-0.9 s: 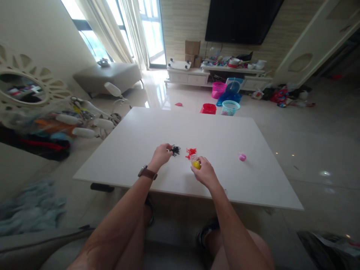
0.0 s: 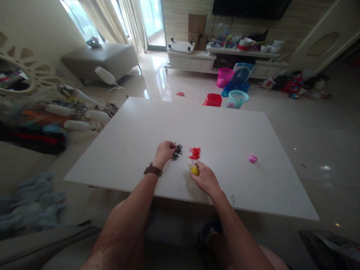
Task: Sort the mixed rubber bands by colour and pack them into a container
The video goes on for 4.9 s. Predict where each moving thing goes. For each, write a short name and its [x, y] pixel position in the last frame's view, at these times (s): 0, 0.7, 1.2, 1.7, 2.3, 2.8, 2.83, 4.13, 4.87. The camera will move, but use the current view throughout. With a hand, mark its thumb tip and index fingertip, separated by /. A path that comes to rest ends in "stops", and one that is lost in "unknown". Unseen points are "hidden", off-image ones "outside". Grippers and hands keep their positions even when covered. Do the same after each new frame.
small clear jar with coloured bands: [194, 169] [190, 169] [192, 171] [193, 174] [192, 174] [193, 174] [193, 174] [192, 173] [192, 177]
bunch of black rubber bands: [176, 149] [182, 158] [187, 165] [188, 169] [187, 167] [188, 167] stops
left hand: [175, 149]/[177, 148] [183, 158]/[185, 157] [186, 164]/[188, 163] [187, 168]/[190, 169] [187, 165]/[187, 165] [190, 166]/[188, 165] [190, 166]/[188, 165] [190, 167]/[191, 167] [189, 167]/[191, 168]
right hand: [193, 173]/[193, 170] [188, 172]/[190, 168] [190, 175]/[192, 172] [191, 178]/[194, 176] [190, 176]/[193, 174] [190, 176]/[193, 174] [190, 176]/[194, 174] [188, 176]/[193, 173] [193, 166]/[197, 153]

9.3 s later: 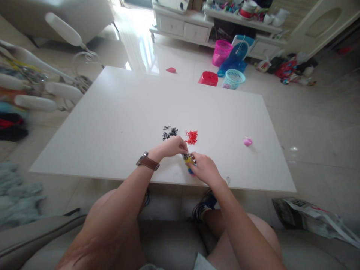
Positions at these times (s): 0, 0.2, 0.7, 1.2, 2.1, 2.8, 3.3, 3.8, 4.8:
small clear jar with coloured bands: [190, 162] [189, 161] [191, 158] [191, 157] [191, 156] [190, 156] [193, 158] [196, 155] [197, 155]
bunch of black rubber bands: [187, 156] [187, 156] [190, 153] [189, 152] [191, 150] [190, 151] hidden hidden [197, 153]
left hand: [185, 153]/[186, 155] [186, 153]/[186, 154] [189, 148]/[192, 151] [190, 147]/[191, 151] [191, 146]/[193, 148] [189, 148]/[188, 149] [196, 153]/[194, 156] [198, 153]/[192, 158] [197, 149]/[191, 155]
right hand: [188, 163]/[190, 161] [188, 163]/[190, 160] [190, 159]/[191, 155] [189, 159]/[191, 155] [190, 159]/[191, 154] [189, 159]/[190, 154] [191, 154]/[192, 153] [192, 155]/[192, 149] [192, 156]/[193, 150]

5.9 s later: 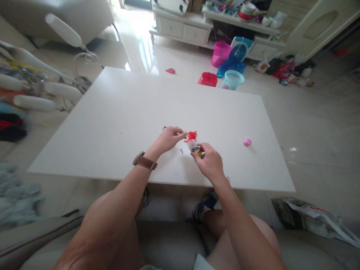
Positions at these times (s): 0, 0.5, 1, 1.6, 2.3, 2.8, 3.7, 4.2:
left hand: [186, 137]/[186, 142] [178, 150]/[180, 152] [168, 142]/[169, 135] [166, 140]/[168, 141] [167, 142]/[170, 140] [172, 141]/[173, 141] [172, 145]/[174, 143] [175, 141]/[174, 140]
right hand: [193, 153]/[195, 147] [197, 152]/[199, 147] [200, 152]/[202, 146] [198, 154]/[201, 148] stops

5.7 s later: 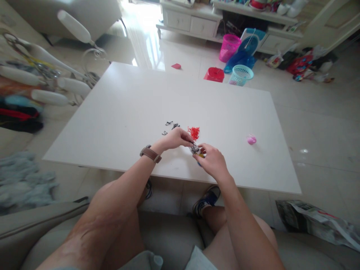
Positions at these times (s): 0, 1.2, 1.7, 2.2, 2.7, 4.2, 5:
small clear jar with coloured bands: [198, 151] [198, 153] [198, 152] [198, 152] [201, 141] [195, 143] [205, 141]
bunch of black rubber bands: [193, 148] [194, 148] [195, 146] [195, 147] [202, 139] hidden [205, 138]
left hand: [193, 147]/[194, 144] [195, 144]/[193, 142] [196, 142]/[195, 141] [196, 141]/[194, 140] [201, 148]/[203, 136] [201, 149]/[205, 142] [168, 137]/[172, 129]
right hand: [195, 155]/[196, 150] [195, 154]/[196, 150] [195, 154]/[197, 149] [195, 153]/[197, 148] [199, 145]/[201, 138] [198, 151]/[196, 147] [204, 144]/[207, 136]

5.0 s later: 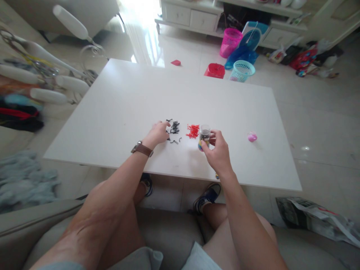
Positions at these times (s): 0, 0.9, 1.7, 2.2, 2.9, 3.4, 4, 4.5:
small clear jar with coloured bands: [204, 138] [202, 139] [200, 143] [201, 146] stops
bunch of black rubber bands: [205, 136] [203, 136] [199, 141] [200, 145] hidden hidden hidden hidden
bunch of black rubber bands: [174, 130] [176, 137] [178, 135] [189, 139] [191, 141] [193, 144] stops
left hand: [167, 135]/[172, 126] [173, 143]/[175, 140] [179, 136]/[178, 136] [189, 140]/[189, 139] [191, 144]/[190, 141] [190, 142]/[192, 142] [193, 141]/[192, 139] [192, 134]/[191, 132]
right hand: [203, 141]/[206, 134] [201, 142]/[205, 135] [198, 146]/[200, 138] [200, 149]/[198, 142] [199, 151]/[196, 145] [199, 151]/[197, 145] [199, 150]/[197, 144] [199, 149]/[197, 142]

